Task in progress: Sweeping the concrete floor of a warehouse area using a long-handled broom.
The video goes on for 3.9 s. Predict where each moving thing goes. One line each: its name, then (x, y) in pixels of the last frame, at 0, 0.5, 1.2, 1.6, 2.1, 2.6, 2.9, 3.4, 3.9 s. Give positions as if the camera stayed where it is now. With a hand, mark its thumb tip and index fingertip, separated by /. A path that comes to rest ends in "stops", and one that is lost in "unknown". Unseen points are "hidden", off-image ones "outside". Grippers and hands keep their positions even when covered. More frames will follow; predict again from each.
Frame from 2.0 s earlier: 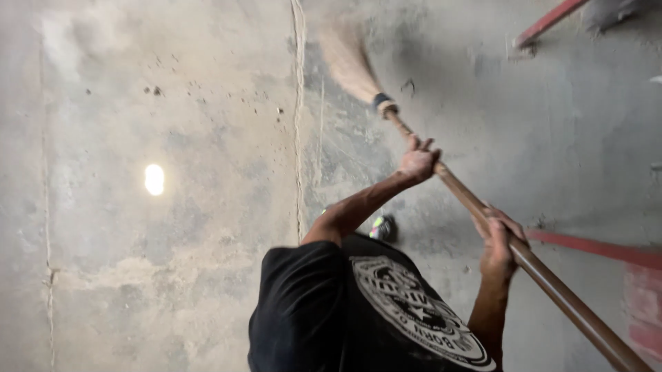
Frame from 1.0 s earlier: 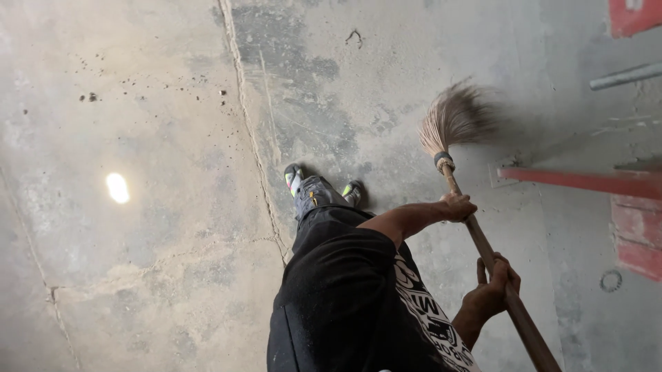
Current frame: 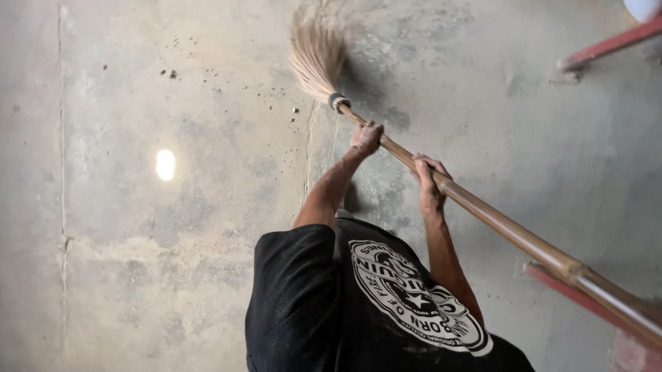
long bamboo-handled stick broom: (393, 148) (298, 110) (435, 155) (473, 157) (479, 108) (462, 57) (386, 8) outside outside
left hand: (379, 139)/(381, 133) (291, 106)/(291, 98) (441, 159)/(443, 153) (476, 171)/(482, 164) (473, 132)/(476, 125) (455, 87)/(458, 81) (387, 35)/(389, 30) (226, 11)/(222, 8) outside
right hand: (421, 161)/(419, 159) (338, 121)/(336, 123) (496, 219)/(490, 215) (508, 198)/(503, 196) (550, 94)/(542, 101) (525, 26)/(518, 36) outside outside outside

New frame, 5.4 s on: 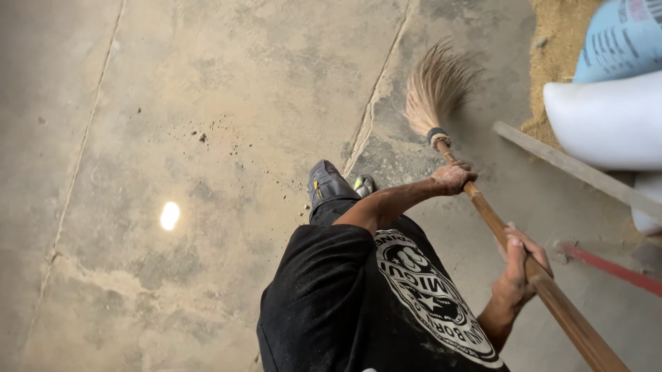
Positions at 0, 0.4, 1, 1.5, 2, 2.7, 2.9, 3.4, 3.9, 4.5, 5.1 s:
long bamboo-handled stick broom: (471, 190) (411, 131) (244, 77) (162, 107) (150, 86) (242, 18) outside (382, 0) outside outside outside
left hand: (467, 188)/(470, 182) (408, 132)/(411, 126) (247, 86)/(247, 81) (173, 107)/(168, 111) (161, 86)/(155, 94) (255, 31)/(244, 27) (294, 13)/(285, 5) (391, 25)/(393, 14) (469, 36)/(480, 25) outside outside
right hand: (515, 239)/(511, 237) (449, 160)/(446, 159) (250, 60)/(248, 63) (173, 75)/(175, 79) (168, 53)/(166, 57) outside outside outside outside outside outside

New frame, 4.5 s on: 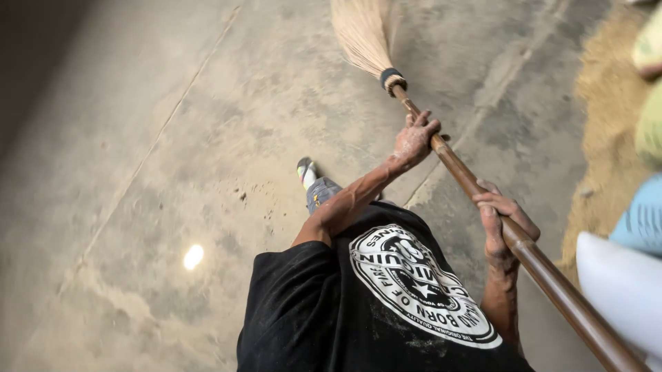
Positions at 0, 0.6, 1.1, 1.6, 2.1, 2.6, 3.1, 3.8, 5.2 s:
long bamboo-handled stick broom: (443, 150) (234, 67) (109, 150) (166, 179) (175, 177) (235, 123) (343, 77) (394, 66) (134, 136)
left hand: (446, 139)/(438, 131) (242, 71)/(232, 60) (60, 144)/(59, 146) (100, 222)/(109, 226) (145, 203)/(148, 203) (191, 133)/(197, 130) (302, 67)/(306, 65) (338, 48)/(341, 47) (93, 175)/(93, 171)
right hand: (489, 204)/(483, 202) (221, 62)/(224, 65) (113, 159)/(113, 155) (195, 174)/(190, 173) (199, 176)/(193, 175) (257, 123)/(253, 120) (363, 88)/(365, 84) (422, 88)/(422, 86) (167, 143)/(162, 144)

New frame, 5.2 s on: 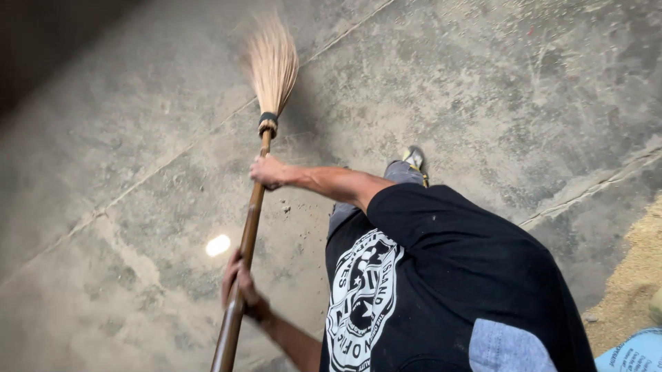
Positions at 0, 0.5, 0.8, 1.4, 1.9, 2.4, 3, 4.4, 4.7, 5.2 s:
long bamboo-handled stick broom: (258, 192) (315, 166) (365, 148) (495, 141) (581, 160) (485, 69) (330, 76) (535, 43) (589, 70) outside
left hand: (242, 269)/(241, 262) (317, 184)/(318, 179) (368, 164)/(369, 160) (488, 145)/(493, 138) (578, 155)/(584, 150) (479, 76)/(483, 69) (330, 92)/(331, 90) (534, 18)/(536, 19) (598, 33)/(594, 39) outside
right hand: (269, 182)/(263, 182) (318, 160)/(312, 155) (360, 145)/(358, 138) (497, 138)/(499, 139) (587, 158)/(585, 163) (481, 77)/(487, 72) (334, 80)/(334, 73) (529, 65)/(532, 64) (576, 93)/(579, 95) outside/(599, 3)

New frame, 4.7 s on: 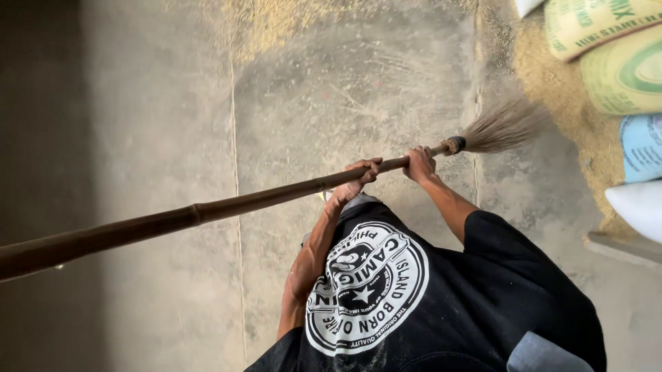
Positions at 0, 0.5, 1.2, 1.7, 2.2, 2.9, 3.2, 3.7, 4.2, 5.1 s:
long bamboo-handled stick broom: (393, 163) (341, 144) (177, 261) (184, 285) (208, 209) (335, 105) (357, 89) (241, 52) (87, 143) (89, 190)
left hand: (374, 172)/(376, 171) (317, 166)/(318, 163) (176, 315)/(177, 310) (169, 312)/(172, 309) (192, 230)/(194, 227) (306, 99)/(311, 98) (329, 80)/(337, 77) (199, 55)/(201, 53) (51, 179)/(54, 176) (45, 200)/(51, 200)
right hand: (402, 161)/(404, 158) (345, 135)/(350, 137) (194, 248)/(187, 246) (202, 271)/(191, 272) (226, 199)/(217, 197) (357, 113)/(356, 107) (372, 100)/(377, 98) (261, 57)/(264, 57) (103, 142)/(111, 135) (128, 187)/(119, 186)

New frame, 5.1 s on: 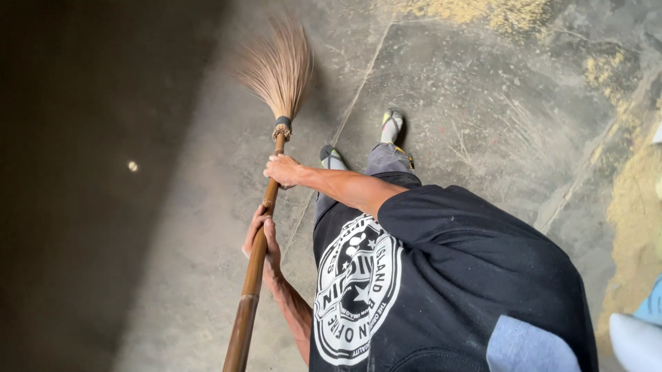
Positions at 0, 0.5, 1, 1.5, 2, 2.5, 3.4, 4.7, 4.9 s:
long bamboo-handled stick broom: (271, 192) (366, 113) (494, 101) (548, 105) (440, 26) (290, 70) (291, 59) (576, 47) (567, 19)
left hand: (269, 219)/(269, 216) (362, 120)/(361, 117) (500, 87)/(500, 88) (567, 82)/(562, 86) (423, 17)/(423, 19) (276, 106)/(276, 101) (285, 56)/(284, 56) (595, 15)/(595, 18) outside
right hand: (281, 182)/(274, 178) (371, 114)/(371, 109) (495, 114)/(493, 112) (533, 127)/(540, 119) (444, 36)/(444, 32) (293, 68)/(289, 63) (301, 68)/(294, 62) (558, 81)/(565, 75) (550, 54)/(555, 49)

